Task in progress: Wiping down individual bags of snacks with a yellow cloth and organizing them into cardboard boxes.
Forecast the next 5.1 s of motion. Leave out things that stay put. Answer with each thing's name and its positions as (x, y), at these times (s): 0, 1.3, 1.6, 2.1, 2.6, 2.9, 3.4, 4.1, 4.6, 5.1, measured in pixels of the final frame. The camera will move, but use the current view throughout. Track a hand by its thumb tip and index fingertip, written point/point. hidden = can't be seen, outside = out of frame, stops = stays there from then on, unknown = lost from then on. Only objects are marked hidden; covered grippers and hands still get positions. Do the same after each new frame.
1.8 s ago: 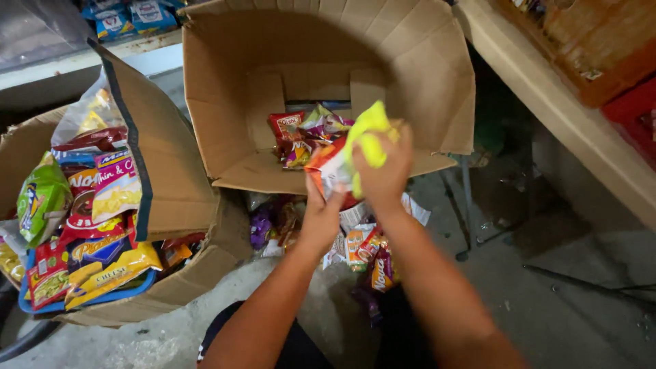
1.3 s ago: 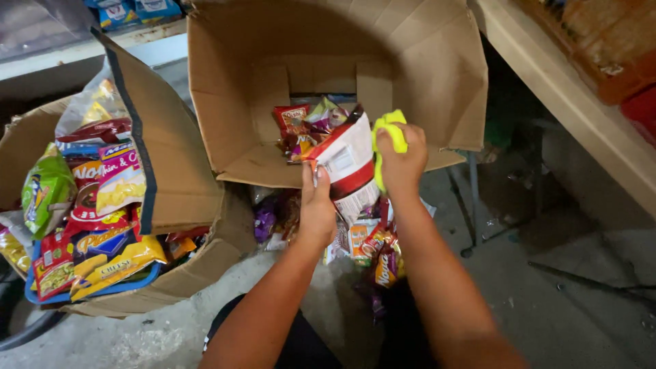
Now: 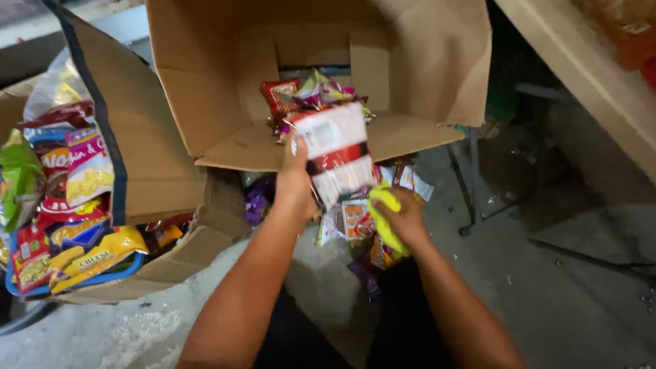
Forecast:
yellow cloth: (385, 215) (339, 236) (339, 236) (328, 256) (349, 222) (355, 211) (350, 186) (356, 156) (345, 170) (294, 221)
white snack bag with red stripe: (336, 154) (313, 134) stops
maroon, orange and white chip bag: (381, 252) (400, 260) (381, 281) (306, 289) (295, 249) (312, 227) (309, 203) (318, 210) (322, 220) (269, 182)
left hand: (301, 137)/(304, 123) (382, 260)/(383, 251) (382, 265)/(381, 241) (310, 287)/(307, 260) (298, 245)/(295, 227) (321, 215)/(314, 198) (322, 223)/(318, 181) (329, 226)/(312, 185) (334, 226)/(315, 184) (255, 202)/(258, 183)
right hand: (383, 196)/(384, 186) (410, 205)/(407, 200) (361, 220)/(357, 216) (317, 247)/(313, 223) (365, 218)/(370, 205) (360, 214)/(364, 181) (338, 194)/(360, 168) (337, 158)/(352, 140) (340, 172)/(359, 145) (296, 226)/(301, 200)

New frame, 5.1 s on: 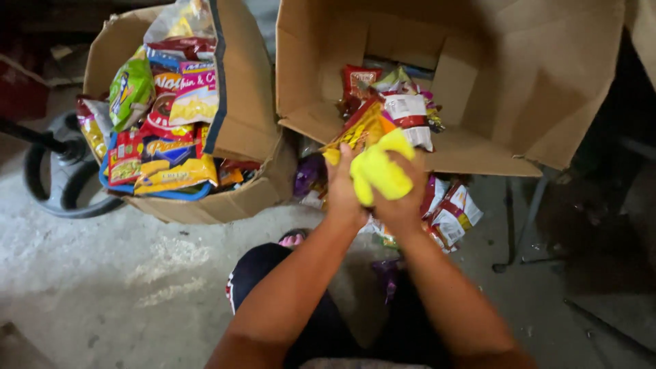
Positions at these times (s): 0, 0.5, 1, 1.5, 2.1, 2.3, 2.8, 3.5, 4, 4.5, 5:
yellow cloth: (381, 169) (390, 142) (453, 141) (476, 126) (406, 147) (447, 117) (409, 130) (419, 130) (435, 156) (411, 223) (415, 236)
maroon, orange and white chip bag: (361, 133) (371, 122) (393, 124) (433, 143) (430, 119) (402, 146) (391, 138) (375, 127) (395, 129) (409, 133) (430, 92)
left hand: (345, 147)/(349, 132) (361, 155)/(368, 138) (393, 155)/(374, 123) (399, 141)/(365, 101) (414, 166)/(394, 127) (422, 173)/(404, 130) (410, 171)/(389, 130) (360, 140)/(348, 128) (379, 147)/(361, 136) (381, 140)/(367, 124) (398, 88)/(385, 80)
right hand: (373, 178)/(387, 156) (373, 176)/(398, 142) (445, 143)/(462, 131) (438, 159)/(454, 128) (394, 174)/(413, 146) (426, 131)/(447, 112) (390, 156)/(406, 132) (393, 150)/(417, 128) (413, 169)/(439, 150) (414, 219)/(426, 205) (431, 123)/(450, 87)

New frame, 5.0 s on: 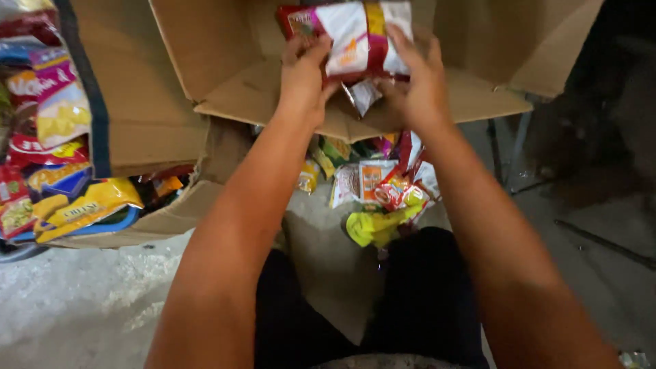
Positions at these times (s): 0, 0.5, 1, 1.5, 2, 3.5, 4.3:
yellow cloth: (377, 224) (364, 222) (371, 219) (404, 192) (417, 150) (451, 67) (352, 129)
maroon, orange and white chip bag: (359, 41) (416, 46) stops
pale pink Oishi snack bag: (344, 186) (344, 186) (349, 181) (360, 212) (367, 160) (338, 116) (314, 107)
left hand: (325, 40)/(309, 31) (358, 205)/(363, 196) (360, 193)/(335, 177) (351, 215)/(359, 204) (376, 196)/(364, 132) (345, 155)/(308, 110) (333, 141)/(298, 98)
right hand: (374, 80)/(387, 28) (370, 218)/(373, 207) (374, 221)/(376, 201) (399, 189)/(411, 171) (397, 165)/(423, 145) (435, 69)/(463, 45) (349, 149)/(400, 100)

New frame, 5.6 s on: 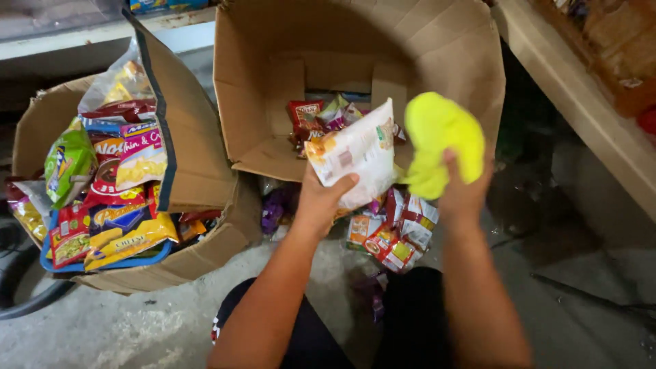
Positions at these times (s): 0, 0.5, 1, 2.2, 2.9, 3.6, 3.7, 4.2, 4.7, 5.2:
yellow cloth: (443, 141) (384, 110) (385, 122) (388, 242) (368, 238) (373, 268) (373, 268) (371, 256) (383, 197) (392, 172)
white snack bag with red stripe: (395, 135) (395, 135) (395, 135) (395, 135) (363, 132) (361, 142) stops
pale pink Oishi snack bag: (356, 159) (350, 173) (341, 162) (318, 150) (300, 137) (283, 126) stops
green and white gravy mix packet: (361, 231) (361, 231) (361, 231) (361, 231) (361, 231) (361, 231) (361, 231) (376, 202) (443, 180) (364, 108)
left hand: (357, 178)/(336, 141) (363, 185)/(349, 159) (348, 176)/(329, 147) (324, 157)/(304, 137) (352, 134)/(347, 118) (365, 242)/(348, 228) (368, 244)/(352, 231) (348, 246)/(350, 242) (360, 240)/(370, 213) (367, 168)/(376, 148)
right hand: (434, 149)/(436, 135) (378, 118)/(393, 115) (381, 120)/(389, 116) (396, 226)/(409, 205) (368, 124)/(374, 122) (359, 304)/(345, 270) (356, 283)/(349, 270) (391, 260)/(389, 239) (381, 201)/(391, 188) (370, 178)/(403, 139)

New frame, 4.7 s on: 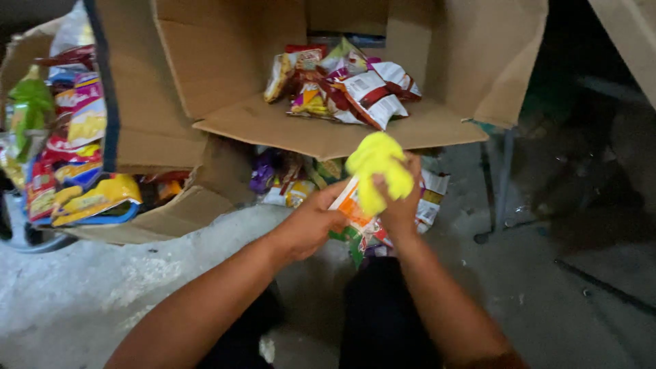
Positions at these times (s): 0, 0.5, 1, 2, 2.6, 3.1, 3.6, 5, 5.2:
yellow cloth: (379, 169) (383, 142) (445, 107) (404, 9) (381, 70) (484, 98) (423, 151) (443, 198) (441, 194)
green and white gravy mix packet: (354, 210) (367, 74) (364, 101) (359, 101) (362, 87) (388, 92) (357, 74) (286, 89) (286, 89)
left hand: (349, 218)/(365, 187) (350, 137)/(366, 109) (335, 109)/(349, 98) (328, 87)/(355, 77) (360, 110)/(384, 96) (333, 112)/(356, 88) (347, 107)/(347, 100) (393, 205)/(370, 185) (394, 217)/(392, 212)
right hand: (375, 175)/(390, 158) (358, 149)/(401, 98) (476, 85)/(478, 73) outside (386, 73)/(412, 55) (479, 80)/(498, 78) (437, 106)/(429, 106) (437, 203)/(437, 182) (432, 200)/(439, 180)

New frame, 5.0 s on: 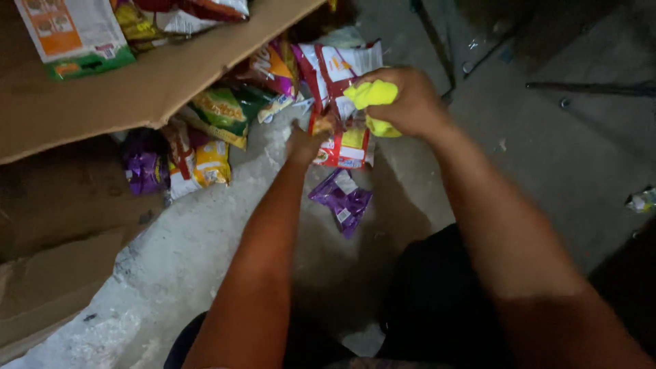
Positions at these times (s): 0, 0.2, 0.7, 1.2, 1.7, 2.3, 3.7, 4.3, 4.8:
yellow cloth: (374, 103) (370, 98) (283, 182) (313, 143) (369, 90) (349, 128) (278, 168) (296, 160) (347, 162)
red and orange seasoning packet: (342, 144) (343, 149) (260, 130) (287, 163) (291, 157) (279, 148) (320, 81) (309, 82) (269, 126)
left hand: (330, 133)/(296, 121) (335, 146)/(331, 141) (290, 169)/(271, 126) (298, 184)/(278, 122) (286, 178)/(275, 119) (255, 157)/(238, 114) (279, 123)/(299, 109) (290, 139)/(307, 114) (269, 139)/(268, 109)
right hand: (370, 112)/(360, 86) (363, 111)/(361, 82) (291, 249)/(268, 173) (301, 144)/(306, 113) (361, 82)/(366, 68) (303, 181)/(335, 89) (252, 224)/(245, 160) (282, 184)/(272, 139) (329, 120)/(330, 101)

